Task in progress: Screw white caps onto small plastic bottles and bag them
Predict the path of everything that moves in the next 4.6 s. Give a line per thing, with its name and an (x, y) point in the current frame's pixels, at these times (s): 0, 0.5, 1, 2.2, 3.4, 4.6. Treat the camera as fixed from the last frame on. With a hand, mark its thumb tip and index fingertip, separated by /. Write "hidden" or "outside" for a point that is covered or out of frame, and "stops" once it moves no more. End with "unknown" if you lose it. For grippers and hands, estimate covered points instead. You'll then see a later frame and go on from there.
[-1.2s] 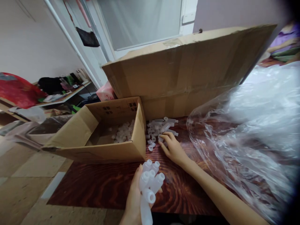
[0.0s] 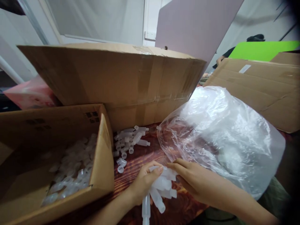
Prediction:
bunch of small translucent plastic bottles: (158, 187) (156, 188) (155, 189) (156, 186) (154, 178) (156, 183)
left hand: (164, 167)/(164, 172) (159, 164)/(161, 170) (159, 165)/(160, 172) (157, 161)/(162, 169) (155, 158)/(158, 164) (157, 160)/(158, 168)
right hand: (181, 177)/(171, 175) (174, 174)/(165, 171) (173, 170)/(174, 175) (179, 170)/(176, 169) (174, 173)/(166, 169) (172, 178)/(178, 186)

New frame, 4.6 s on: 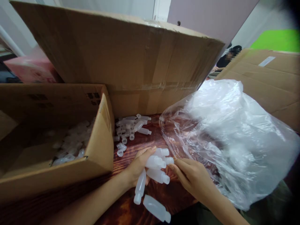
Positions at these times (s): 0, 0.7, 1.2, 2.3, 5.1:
bunch of small translucent plastic bottles: (154, 169) (152, 169) (153, 169) (153, 170) (152, 162)
left hand: (157, 147)/(157, 155) (157, 147)/(158, 158) (157, 147)/(158, 157) (156, 148)/(161, 157) (148, 142)/(156, 146)
right hand: (171, 166)/(176, 174) (175, 170)/(165, 162) (172, 168)/(168, 165) (171, 168)/(168, 164) (155, 189)/(155, 188)

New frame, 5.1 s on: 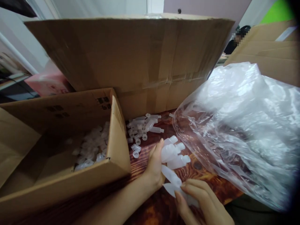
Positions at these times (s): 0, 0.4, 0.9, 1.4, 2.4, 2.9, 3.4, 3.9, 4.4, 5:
bunch of small translucent plastic bottles: (172, 160) (171, 155) (172, 155) (174, 157) (179, 183) (173, 163) (174, 166) (175, 169) (178, 169) (174, 167)
small translucent plastic bottle: (180, 194) (172, 172) (170, 168) hidden hidden hidden hidden hidden hidden hidden
handful of white caps: hidden hidden hidden hidden (145, 132) (195, 129) hidden hidden hidden hidden
left hand: (163, 139)/(172, 143) (162, 138)/(169, 144) (165, 139)/(168, 147) (167, 141)/(168, 151) (185, 160)/(185, 168) (170, 141)/(180, 150) (172, 142)/(174, 149) (174, 143)/(174, 152) (176, 145)/(177, 155) (173, 143)/(174, 150)
right hand: (181, 189)/(181, 188) (169, 168)/(170, 169) (176, 174)/(175, 166) (173, 181)/(171, 172) (144, 135)/(145, 136) (194, 121)/(191, 124) (188, 166)/(177, 158) (193, 178)/(176, 166) (194, 182)/(185, 159) (180, 165)/(178, 161)

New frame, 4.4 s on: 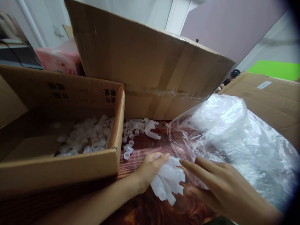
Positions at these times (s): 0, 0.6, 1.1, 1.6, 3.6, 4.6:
bunch of small translucent plastic bottles: (168, 179) (164, 175) (165, 173) (164, 174) (162, 174) (164, 172)
left hand: (171, 154)/(168, 164) (168, 151)/(167, 158) (166, 149)/(169, 158) (167, 150)/(170, 160) (166, 151)/(166, 158) (166, 150)/(168, 157)
right hand: (185, 193)/(178, 169) (173, 173)/(171, 170) (189, 169)/(186, 164) (184, 179)/(178, 172) (171, 172)/(178, 179) (185, 193)/(184, 184)

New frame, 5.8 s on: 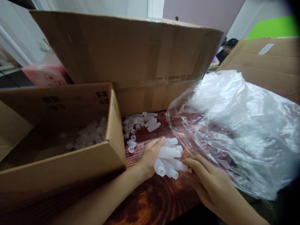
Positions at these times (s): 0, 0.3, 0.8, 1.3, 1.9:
bunch of small translucent plastic bottles: (168, 159) (169, 161) (178, 190) (178, 190) (181, 174)
handful of white caps: hidden (131, 143) (132, 143) (135, 141) (177, 124)
left hand: (166, 135)/(170, 142) (167, 137)/(172, 144) (191, 168)/(187, 185) (187, 165)/(183, 177) (178, 156)/(179, 166)
right hand: (187, 171)/(179, 163) (186, 161)/(185, 162) (135, 150)/(129, 140) (134, 146)/(135, 142) (178, 113)/(173, 121)

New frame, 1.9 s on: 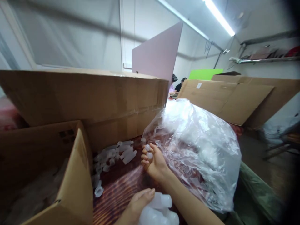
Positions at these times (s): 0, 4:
bunch of small translucent plastic bottles: (158, 211) (141, 193)
left hand: (153, 189)/(157, 200) (137, 173)/(138, 169)
right hand: (148, 141)/(146, 149) (182, 200)/(169, 209)

